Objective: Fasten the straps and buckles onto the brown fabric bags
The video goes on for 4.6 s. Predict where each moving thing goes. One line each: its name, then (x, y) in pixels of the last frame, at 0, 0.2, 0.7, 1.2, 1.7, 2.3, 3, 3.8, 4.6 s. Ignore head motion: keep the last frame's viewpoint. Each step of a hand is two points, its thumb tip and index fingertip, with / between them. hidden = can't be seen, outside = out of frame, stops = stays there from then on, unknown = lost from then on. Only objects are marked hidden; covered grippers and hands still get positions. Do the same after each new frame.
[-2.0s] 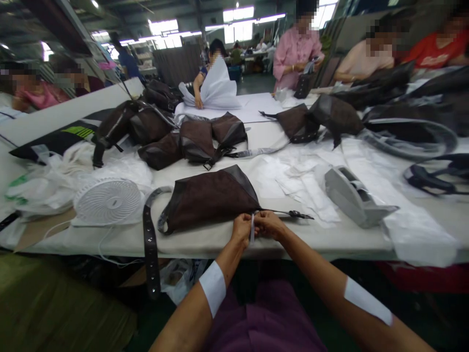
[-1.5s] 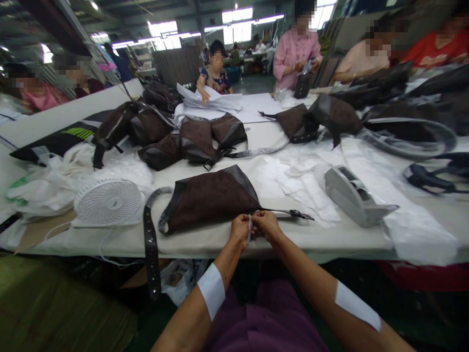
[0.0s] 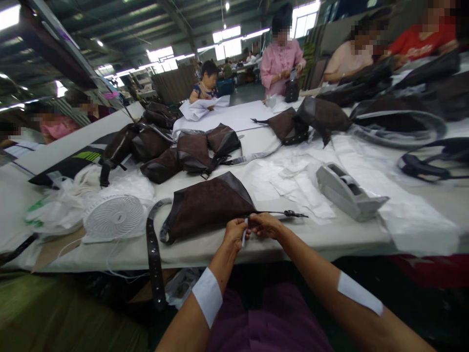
small clear plastic sleeve: (245, 234) (249, 231) (245, 235) (249, 225) (249, 225) (249, 226) (249, 225) (249, 225) hidden
piece of clear tape: hidden hidden hidden hidden hidden hidden (394, 195) (390, 203) (244, 235)
left hand: (251, 223)/(250, 222) (252, 222)/(248, 222) (252, 225)/(249, 225) (253, 224)/(248, 225) (254, 224)/(249, 227) (256, 225)/(250, 227) (253, 225)/(249, 227) (253, 226)/(248, 227) (248, 231)/(246, 236)
right hand: (250, 217)/(250, 221) (250, 222)/(251, 224) (252, 224)/(251, 223) (401, 184)/(395, 182) (365, 188)/(365, 189) (364, 187)/(364, 186) (393, 190)/(398, 190) (395, 209)/(401, 210) (247, 238)/(245, 237)

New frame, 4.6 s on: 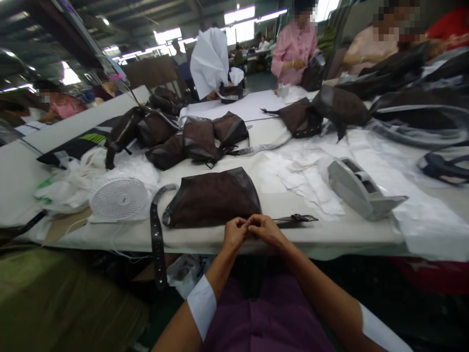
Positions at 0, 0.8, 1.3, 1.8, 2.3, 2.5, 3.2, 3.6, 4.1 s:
left hand: (251, 222)/(249, 227) (246, 231)/(247, 230) (245, 226)/(246, 231) (244, 225)/(245, 230) (242, 229)/(243, 233) (243, 230)/(244, 234) (245, 227)/(238, 226) (245, 229)/(243, 232) (252, 227)/(246, 230)

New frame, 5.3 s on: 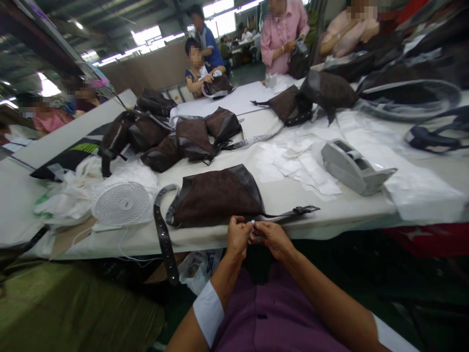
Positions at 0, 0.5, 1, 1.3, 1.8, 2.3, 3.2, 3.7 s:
small clear plastic sleeve: (252, 226) (258, 237) (262, 235) (263, 235) (263, 234) (263, 226) stops
piece of clear tape: (252, 223) (254, 224) (252, 225) (252, 226) (249, 225) (261, 222) stops
left hand: (253, 221)/(244, 219) (255, 230)/(250, 223) (249, 224)/(246, 228) (247, 226)/(247, 224) (245, 223)/(242, 228) (262, 218)/(263, 222) (244, 224)/(250, 222) (259, 228)/(259, 232)
right hand: (254, 225)/(252, 228) (255, 226)/(255, 226) (255, 223)/(258, 225) (255, 223)/(258, 225) (256, 226)/(256, 225) (260, 225)/(261, 233) (263, 227)/(263, 227) (262, 227)/(263, 229)

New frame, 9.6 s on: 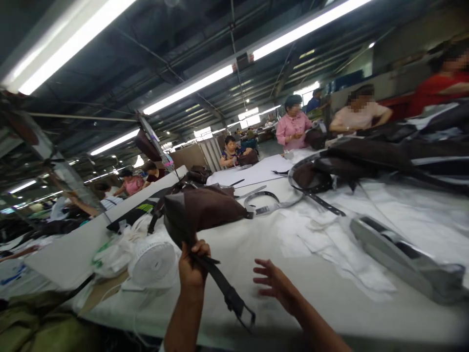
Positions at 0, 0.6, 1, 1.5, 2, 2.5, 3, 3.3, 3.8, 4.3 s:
brown fabric bag with black straps: (202, 211) (227, 258) (225, 258) (228, 251) stops
small clear plastic sleeve: hidden hidden hidden hidden (295, 253) (293, 288) (298, 303) (287, 307) (282, 314) (282, 315)
left hand: (187, 240)/(191, 235) (230, 306)/(233, 311) (225, 315)/(222, 307) (222, 299)/(214, 293) (272, 315)/(271, 301) (289, 289)/(283, 280) (291, 299)/(293, 305) (284, 312)/(284, 316) (250, 326)/(245, 314) (237, 285)/(236, 297)
right hand: (271, 260)/(257, 260) (261, 329)/(256, 311) (244, 312)/(239, 310) (247, 304)/(246, 305) (286, 271)/(287, 255) (308, 306)/(299, 296) (304, 298)/(303, 288) (286, 297)/(288, 298) (281, 305)/(288, 310) (279, 311)/(291, 316)

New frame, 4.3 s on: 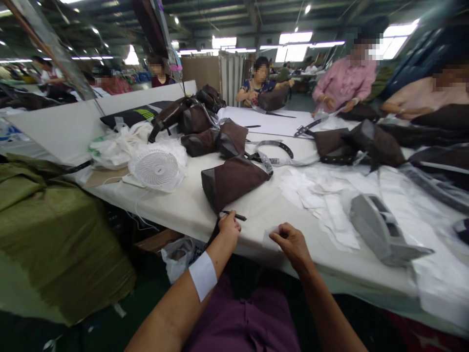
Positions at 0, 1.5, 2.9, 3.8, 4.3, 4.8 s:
small clear plastic sleeve: (272, 237) (256, 245) (250, 248) (247, 242) (245, 243) (243, 237)
left hand: (236, 208)/(233, 215) (238, 220)/(239, 216) (235, 219)/(237, 216) (235, 222)/(236, 218) (236, 222)/(236, 219) (231, 215)/(233, 217)
right hand: (271, 234)/(279, 239) (250, 234)/(253, 237) (245, 239)/(248, 240) (237, 228)/(242, 235) (237, 224)/(243, 236) (236, 219)/(242, 229)

